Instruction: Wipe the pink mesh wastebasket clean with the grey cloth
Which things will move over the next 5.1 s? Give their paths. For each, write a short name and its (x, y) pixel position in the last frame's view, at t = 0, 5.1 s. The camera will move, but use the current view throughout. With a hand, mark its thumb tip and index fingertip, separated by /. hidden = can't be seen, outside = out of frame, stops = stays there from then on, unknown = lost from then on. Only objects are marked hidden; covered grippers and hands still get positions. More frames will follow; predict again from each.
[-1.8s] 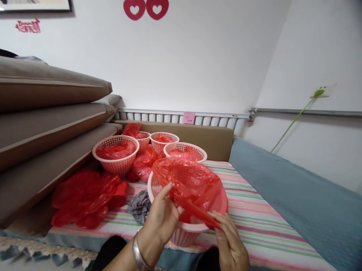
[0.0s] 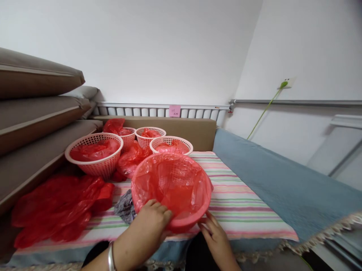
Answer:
red plastic bin liner: (172, 188) (66, 185)

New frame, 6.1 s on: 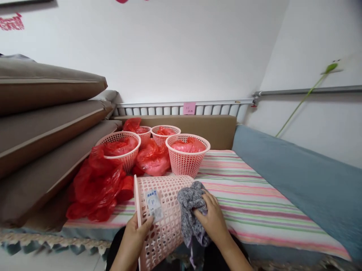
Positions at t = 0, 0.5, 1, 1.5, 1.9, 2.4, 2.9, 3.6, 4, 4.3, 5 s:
pink mesh wastebasket: (165, 217) (164, 221) (164, 224) (166, 222) (163, 223) (169, 217) (168, 218) (168, 210) (169, 224) (168, 217) (168, 225)
grey cloth: (192, 211) (210, 205) (163, 210) (158, 197) (162, 201) (143, 207) (193, 197) (190, 194) (162, 210) (141, 224) (162, 195)
left hand: (156, 216)/(155, 210) (150, 218)/(145, 206) (151, 247)/(144, 232) (150, 240)/(142, 228) (156, 249)/(148, 237) (153, 254)/(148, 245) (157, 255)/(153, 246) (153, 223)/(141, 205) (150, 224)/(144, 210) (145, 245)/(137, 228) (149, 222)/(143, 206)
right hand: (199, 207)/(199, 196) (209, 197)/(208, 185) (172, 207)/(162, 196) (162, 194)/(158, 181) (168, 192)/(161, 184) (145, 205)/(140, 190) (201, 193)/(196, 183) (196, 192)/(192, 183) (167, 213)/(161, 199) (149, 220)/(143, 206) (168, 195)/(163, 183)

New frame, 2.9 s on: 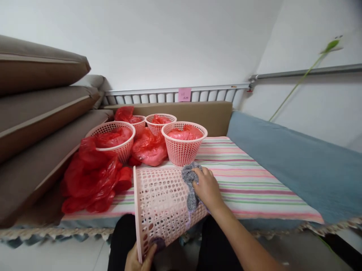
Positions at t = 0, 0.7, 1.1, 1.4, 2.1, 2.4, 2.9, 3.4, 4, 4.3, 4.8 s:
pink mesh wastebasket: (167, 205) (166, 198) (168, 211) (167, 204) (167, 213) (166, 198) (171, 193) (169, 193) (169, 196) (172, 193) (170, 200)
grey cloth: (191, 183) (187, 180) (160, 199) (139, 215) (160, 184) (132, 194) (198, 175) (162, 186) (199, 182) (144, 193) (194, 182)
left hand: (157, 241)/(153, 232) (151, 212)/(138, 195) (149, 214)/(142, 200) (145, 233)/(136, 218) (147, 212)/(140, 196) (142, 220)/(135, 206) (161, 226)/(163, 219) (161, 229)/(163, 228) (155, 200)/(147, 183) (153, 216)/(150, 205) (149, 205)/(142, 189)
right hand: (198, 179)/(192, 170) (193, 179)/(189, 170) (166, 201)/(159, 188) (147, 210)/(140, 197) (166, 184)/(160, 173) (132, 196)/(125, 182) (202, 170)/(198, 163) (172, 186)/(162, 175) (203, 178)/(198, 170) (148, 205)/(140, 190) (203, 180)/(196, 169)

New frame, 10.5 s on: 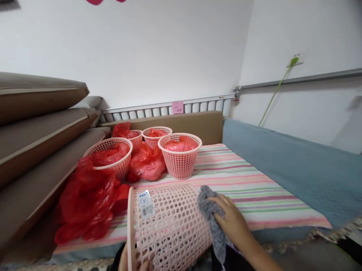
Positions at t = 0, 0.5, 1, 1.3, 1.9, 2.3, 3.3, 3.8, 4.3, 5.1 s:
pink mesh wastebasket: hidden (164, 231) (169, 237) (170, 254) (167, 253) (171, 257) (167, 226) (174, 226) (170, 221) (174, 224)
grey cloth: (211, 215) (200, 219) (210, 212) (163, 222) (152, 198) (152, 205) (173, 216) (144, 218) (202, 207) (139, 220)
right hand: (218, 214)/(206, 201) (205, 215)/(196, 203) (210, 204)/(199, 195) (173, 217)/(156, 211) (150, 197)/(143, 194) (152, 202)/(144, 195) (181, 207)/(171, 195) (143, 213)/(140, 200) (206, 198)/(199, 187) (137, 221)/(135, 209)

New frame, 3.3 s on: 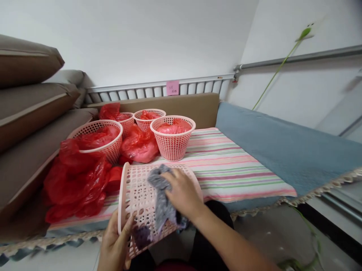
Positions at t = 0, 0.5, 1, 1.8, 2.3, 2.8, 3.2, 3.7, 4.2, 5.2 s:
pink mesh wastebasket: (156, 203) (163, 203) (160, 198) (163, 201) (160, 205) (163, 195) (160, 199) (166, 198) (166, 195) (164, 202)
grey cloth: (162, 194) (132, 198) (191, 185) (126, 200) (187, 185) (137, 195) (192, 185) (136, 193) (196, 181) (202, 185)
left hand: (136, 215)/(132, 204) (132, 230)/(127, 214) (142, 232)/(135, 215) (137, 220)/(128, 201) (141, 228)/(134, 205) (152, 237)/(142, 209) (146, 214)/(141, 195) (142, 206)/(135, 187) (147, 209)/(140, 191) (145, 214)/(137, 196)
right hand: (170, 186)/(161, 175) (131, 193)/(128, 182) (195, 177)/(189, 167) (125, 200)/(123, 190) (187, 171)/(186, 164) (144, 189)/(136, 181) (196, 176)/(191, 167) (141, 189)/(135, 178) (199, 170)/(195, 161) (201, 175)/(195, 165)

